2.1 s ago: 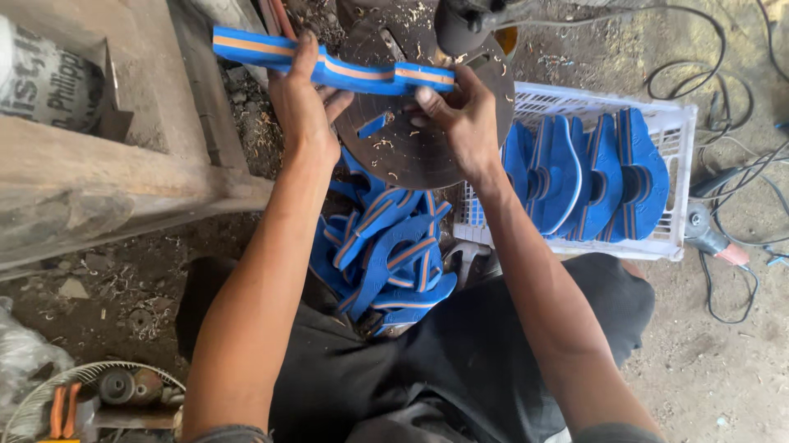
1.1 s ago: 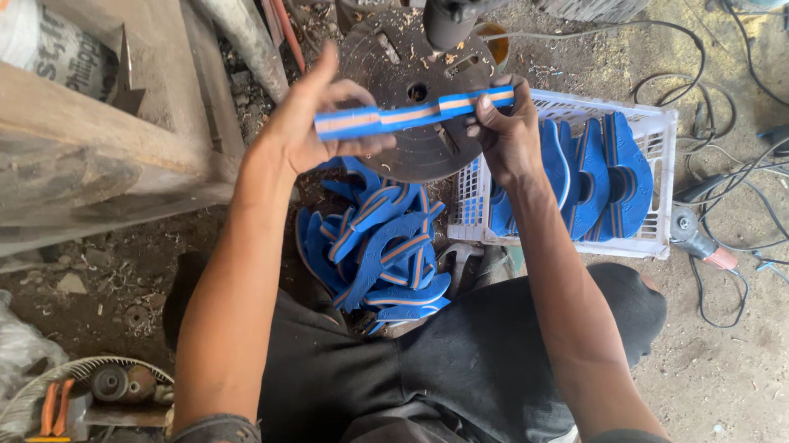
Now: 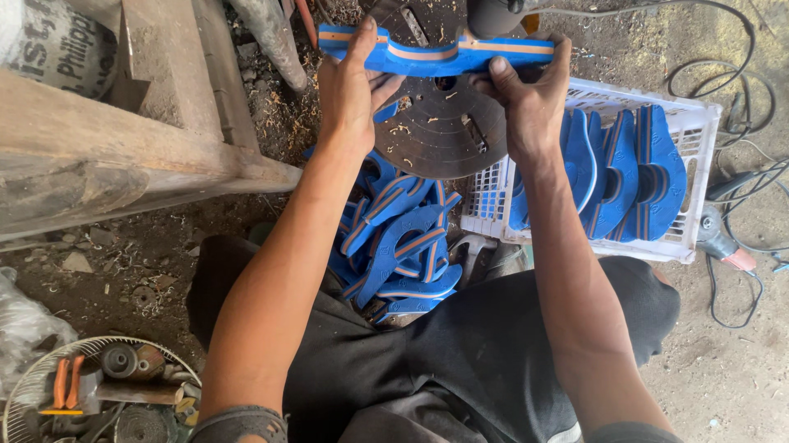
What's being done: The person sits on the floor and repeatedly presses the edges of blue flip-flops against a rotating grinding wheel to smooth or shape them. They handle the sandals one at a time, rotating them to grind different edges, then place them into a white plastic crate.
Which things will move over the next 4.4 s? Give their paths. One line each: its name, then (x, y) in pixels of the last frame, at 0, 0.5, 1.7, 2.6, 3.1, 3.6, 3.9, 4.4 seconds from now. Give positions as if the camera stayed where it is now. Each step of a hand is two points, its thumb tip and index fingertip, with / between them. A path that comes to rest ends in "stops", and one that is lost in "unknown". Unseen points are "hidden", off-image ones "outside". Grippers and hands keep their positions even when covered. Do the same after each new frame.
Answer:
blue foam sandal piece with orange stripe: (432, 55) (428, 54) (430, 54) (433, 52) (434, 54) (401, 58) (379, 55) (366, 53)
left hand: (366, 28)/(376, 34) (361, 27)/(371, 32) (360, 20)/(375, 27) (359, 20)/(372, 27) (360, 19)/(368, 28) (342, 28)/(331, 26) (321, 23)/(322, 26) (305, 24)/(319, 28)
right hand: (495, 58)/(526, 37) (491, 58)/(523, 35) (496, 57)/(532, 38) (500, 54)/(534, 34) (499, 58)/(532, 44) (478, 66)/(494, 36) (468, 63)/(470, 43) (461, 59)/(460, 52)

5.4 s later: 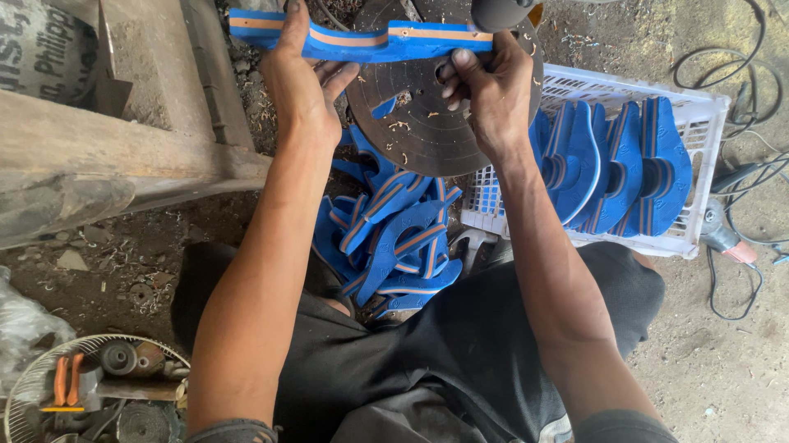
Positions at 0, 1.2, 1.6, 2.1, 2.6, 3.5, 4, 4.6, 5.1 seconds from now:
blue foam sandal piece with orange stripe: (360, 42) (359, 35) (359, 34) (356, 37) (398, 88) (417, 110) (425, 104) (419, 123) (419, 250)
left hand: (292, 15)/(312, 19) outside/(312, 8) (288, 3)/(304, 6) (292, 1)/(295, 5) (364, 86)/(314, 62) (398, 115)/(373, 79) (419, 125)/(381, 63) (408, 110)/(382, 68) (451, 222)/(428, 176)
right hand: (459, 49)/(460, 41) (462, 46)/(464, 36) (464, 45)/(467, 30) (448, 54)/(457, 26) (451, 79)/(492, 56) (492, 146)/(481, 113) (489, 155)/(488, 125) (460, 196)/(465, 158) (546, 152)/(548, 151)

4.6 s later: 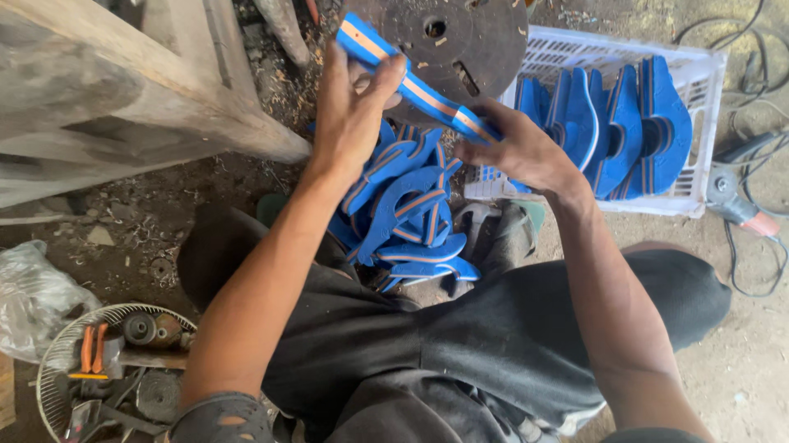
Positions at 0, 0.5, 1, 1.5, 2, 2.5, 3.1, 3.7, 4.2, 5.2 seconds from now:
blue foam sandal piece with orange stripe: (417, 90) (423, 226) (480, 237) (480, 237) (480, 237) (480, 230) (401, 185) (390, 180) stops
blue foam sandal piece with orange stripe: (578, 123) (575, 131) (589, 124) (601, 105) (598, 76) (515, 64) (479, 72) (410, 31) (403, 13) (399, 6)
left hand: (399, 61)/(376, 27) (452, 190)/(429, 149) (419, 206)/(402, 154) (413, 180)/(402, 140) (464, 210)/(472, 203) (500, 255)/(512, 252) (414, 224)/(422, 208) outside/(390, 14) outside/(390, 3) outside
right hand: (456, 154)/(462, 122) (546, 124)/(550, 125) (557, 176)/(573, 153) (576, 128)/(587, 117) (596, 130)/(595, 97) (530, 113)/(522, 86) (516, 120)/(512, 91) (478, 52)/(484, 33) (476, 15)/outside (476, 9)/outside

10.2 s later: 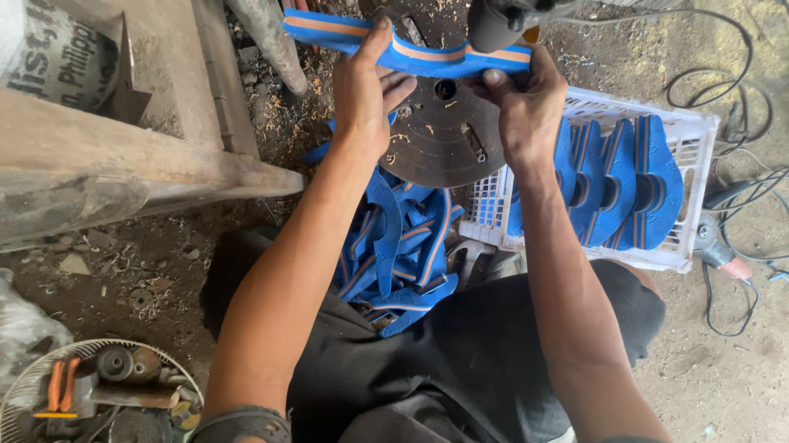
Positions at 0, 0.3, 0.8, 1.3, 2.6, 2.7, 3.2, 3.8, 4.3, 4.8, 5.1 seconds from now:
blue foam sandal piece with orange stripe: (408, 53) (403, 66) (393, 76) (369, 65) (362, 57) (362, 56) (363, 55) (362, 53) stops
left hand: (381, 26)/(393, 31) (383, 37)/(388, 39) (385, 58)/(368, 47) (349, 44)/(358, 42) (343, 33)/(334, 28) (343, 32)/(339, 26) (339, 32)/(344, 30) (338, 27)/(344, 26) (338, 25)/(344, 24) (340, 20)/(327, 17) (339, 24)/(343, 27)
right hand: (491, 72)/(497, 53) (469, 84)/(485, 61) (497, 67)/(483, 80) (459, 73)/(451, 62) (456, 68)/(452, 56) (457, 69)/(452, 56) (458, 68)/(454, 58) (460, 66)/(456, 60) (462, 65)/(458, 63) (461, 67)/(466, 37) (453, 70)/(457, 45)

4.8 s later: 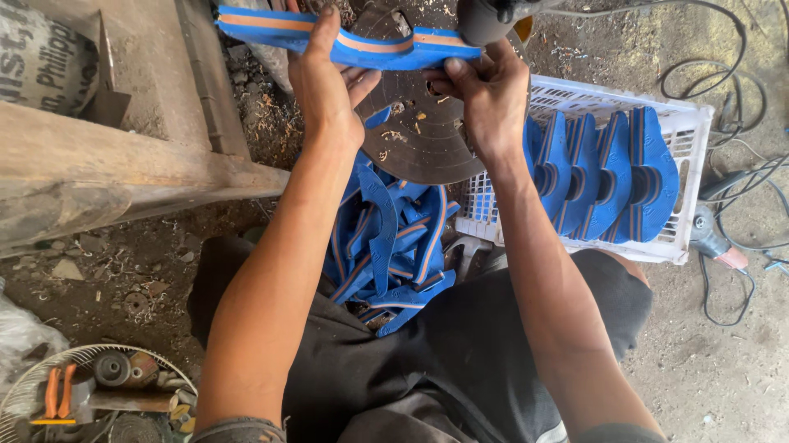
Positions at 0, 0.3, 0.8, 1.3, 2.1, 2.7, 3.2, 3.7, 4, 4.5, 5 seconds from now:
blue foam sandal piece with orange stripe: (351, 44) (352, 44) (351, 59) (373, 90) (373, 90) (368, 86) (371, 84) (441, 182) (433, 163) (432, 78) (426, 64)
left hand: (328, 16)/(316, 13) (327, 20)/(333, 22) (346, 39)/(325, 23) (376, 68)/(344, 50) (382, 75)/(345, 50) (380, 73)/(339, 40) (391, 79)/(359, 50) (462, 156)/(457, 140) (441, 122)/(432, 124) (368, 51)/(369, 47) (361, 34)/(372, 42)
right hand: (453, 61)/(458, 31) (445, 65)/(449, 39) (474, 74)/(458, 84) (465, 119)/(450, 126) (482, 126)/(467, 130) (469, 155)/(462, 136) (469, 150)/(465, 151) (479, 157)/(493, 88) (500, 138)/(520, 98) (498, 84)/(521, 68) (492, 69)/(516, 46)

